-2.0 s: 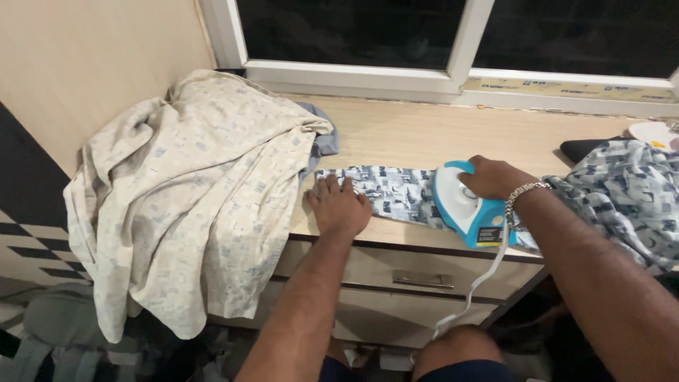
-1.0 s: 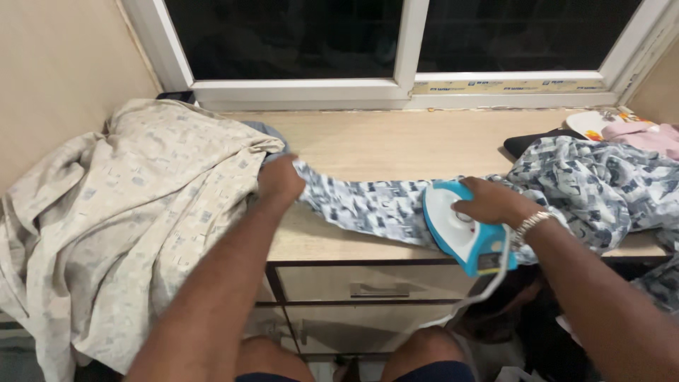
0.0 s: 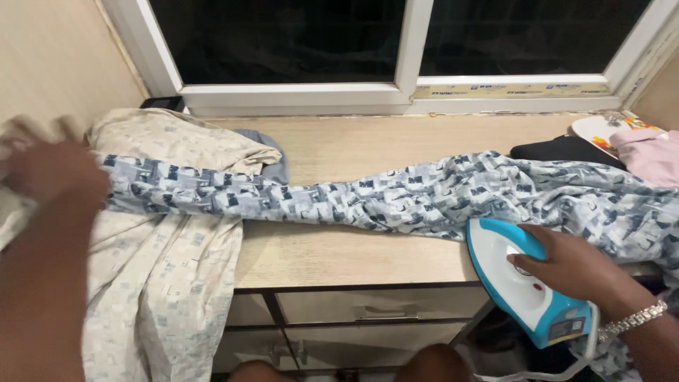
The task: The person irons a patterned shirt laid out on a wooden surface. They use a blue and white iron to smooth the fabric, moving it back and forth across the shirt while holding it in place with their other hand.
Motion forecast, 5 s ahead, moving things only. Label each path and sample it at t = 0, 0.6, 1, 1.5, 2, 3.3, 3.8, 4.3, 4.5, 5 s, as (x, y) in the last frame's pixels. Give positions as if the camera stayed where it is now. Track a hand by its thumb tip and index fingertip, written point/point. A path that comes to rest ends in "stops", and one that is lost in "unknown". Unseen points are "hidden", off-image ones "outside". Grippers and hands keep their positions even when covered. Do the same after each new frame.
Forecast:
blue and white iron: (524, 280) (439, 272) (355, 211) (256, 219) (239, 211) stops
blue-grey patterned shirt: (499, 196) (514, 213) (514, 213) (514, 213) (491, 208) (481, 291) (529, 247) (463, 152) (432, 175) (437, 210)
left hand: (124, 141)/(90, 108) (431, 214)/(407, 194) (390, 231)/(319, 177) (282, 248)/(221, 199) (305, 246)/(261, 212) (378, 272)/(381, 248) (372, 194)/(370, 150) (310, 79)/(307, 76) (327, 94)/(304, 59) (384, 211)/(346, 182)
right hand: (509, 260)/(523, 232) (444, 281)/(460, 242) (360, 264)/(384, 220) (430, 193)/(433, 182) (504, 187)/(508, 178) (578, 281)/(588, 255) (625, 156)/(646, 125) (523, 13)/outside (450, 92)/(454, 41) (455, 235)/(471, 223)

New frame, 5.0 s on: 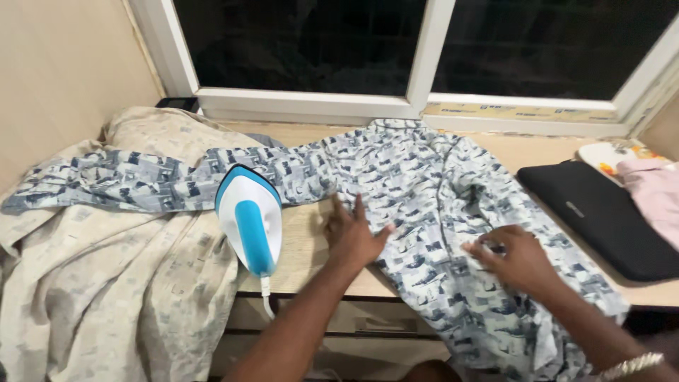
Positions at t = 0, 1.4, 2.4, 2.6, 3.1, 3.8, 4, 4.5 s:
blue-grey patterned shirt: (446, 228) (450, 235) (448, 244) (430, 244) stops
left hand: (391, 225)/(354, 192) (370, 249)/(371, 243) (384, 316)/(388, 272) (363, 199)/(350, 180) (356, 214)/(327, 190) (352, 204)/(330, 189) (349, 187)/(341, 171) (366, 195)/(339, 171)
right hand: (462, 255)/(479, 244) (482, 245)/(490, 223) (519, 260)/(535, 256) (465, 197)/(474, 183) (446, 188)/(461, 173) (458, 200)/(475, 191) (426, 190)/(438, 174) (418, 217)/(428, 191)

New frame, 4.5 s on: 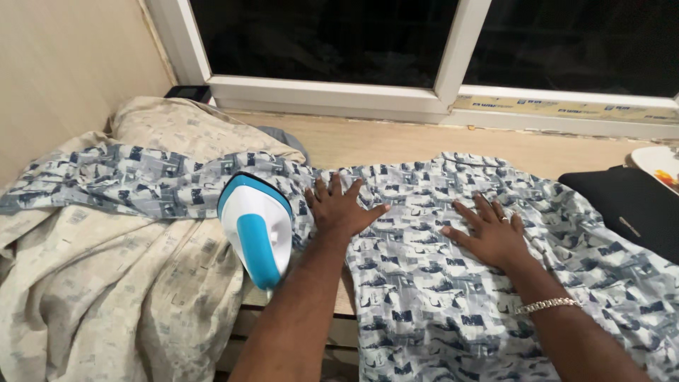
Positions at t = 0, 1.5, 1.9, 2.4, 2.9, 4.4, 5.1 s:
blue and white iron: (255, 228) (255, 228) (255, 228) (256, 230) (331, 214) (406, 270) (430, 271)
left hand: (388, 208)/(358, 178) (408, 235)/(377, 193) (420, 235)/(402, 198) (288, 272)/(253, 267) (356, 244)/(323, 228) (367, 263)/(364, 236) (368, 260)/(360, 234)
right hand: (445, 234)/(455, 203) (419, 197)/(434, 172) (441, 256)/(458, 226) (443, 261)/(461, 232) (445, 259)/(459, 234) (429, 228)/(445, 219) (412, 250)/(435, 225)

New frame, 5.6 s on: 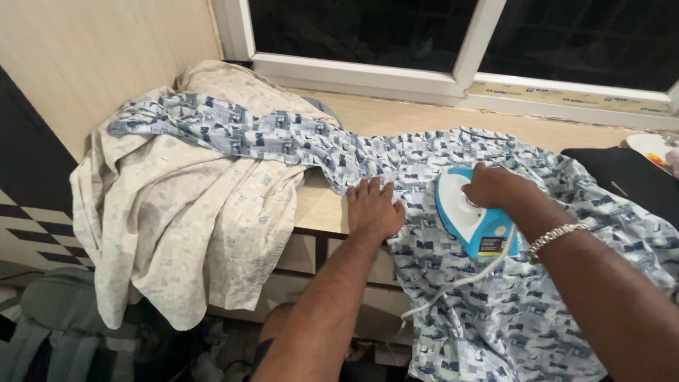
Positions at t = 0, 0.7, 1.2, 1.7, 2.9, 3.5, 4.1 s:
blue and white iron: (473, 214) (489, 216) (493, 222) (489, 222) (494, 242) (495, 238) (503, 229)
left hand: (398, 203)/(389, 181) (402, 200)/(388, 178) (377, 151)/(372, 135) (390, 162)/(375, 144) (416, 156)/(417, 145) (414, 146)/(406, 127) (408, 201)/(398, 179)
right hand: (466, 187)/(482, 172) (481, 192)/(500, 182) (490, 195)/(505, 184) (489, 195)/(500, 182) (492, 214)/(506, 199) (492, 212)/(505, 199) (489, 199)/(498, 182)

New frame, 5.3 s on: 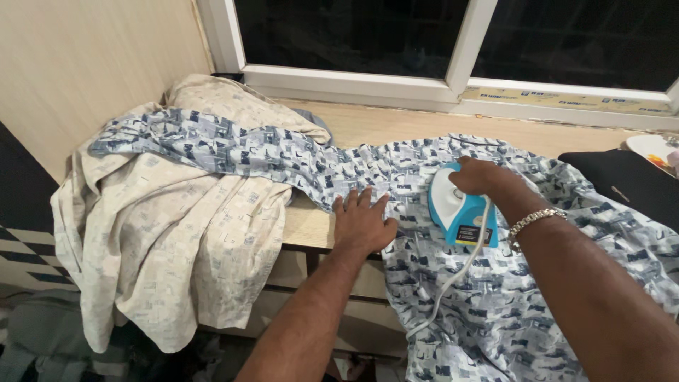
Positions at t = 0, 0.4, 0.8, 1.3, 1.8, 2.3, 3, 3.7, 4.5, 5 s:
blue and white iron: (460, 206) (468, 211) (480, 217) (453, 198) (425, 183) (426, 165) (459, 159) (457, 181) (484, 238) (512, 240)
left hand: (390, 220)/(384, 194) (391, 220)/(383, 194) (391, 222)/(382, 196) (388, 215)/(381, 194) (386, 216)/(374, 189) (383, 213)/(370, 187) (384, 214)/(373, 190) (384, 212)/(376, 188) (383, 216)/(381, 192) (395, 227)/(381, 195)
right hand: (455, 176)/(462, 158) (463, 180)/(471, 162) (480, 185)/(490, 172) (443, 173)/(456, 150) (415, 157)/(425, 139) (418, 139)/(428, 127) (453, 136)/(460, 124) (441, 156)/(447, 136) (471, 212)/(472, 186) (500, 210)/(507, 186)

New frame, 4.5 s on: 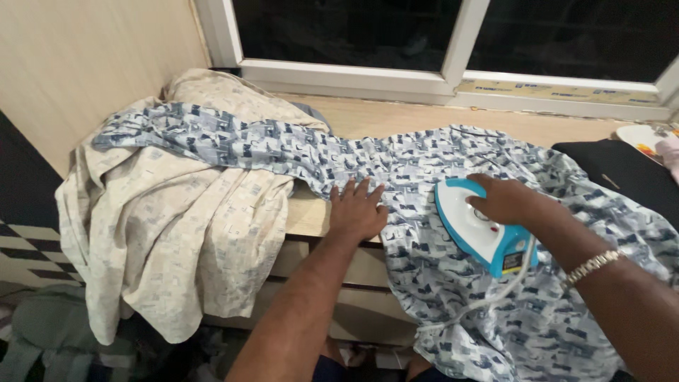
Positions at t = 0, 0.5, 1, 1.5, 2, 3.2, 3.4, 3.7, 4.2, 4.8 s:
blue and white iron: (482, 226) (508, 228) (502, 218) (425, 229) (434, 235) (458, 225) (482, 232) (502, 223) (519, 239) (489, 181)
left hand: (382, 207)/(380, 184) (395, 217)/(380, 186) (402, 241)/(373, 186) (395, 253)/(370, 185) (394, 256)/(367, 187) (397, 241)/(368, 186) stops
right hand: (468, 200)/(469, 175) (496, 199)/(503, 175) (482, 188)/(493, 164) (410, 203)/(411, 180) (420, 214)/(416, 190) (445, 205)/(439, 181) (469, 209)/(468, 184) (489, 197)/(496, 174) (509, 207)/(528, 194) (474, 156)/(490, 152)

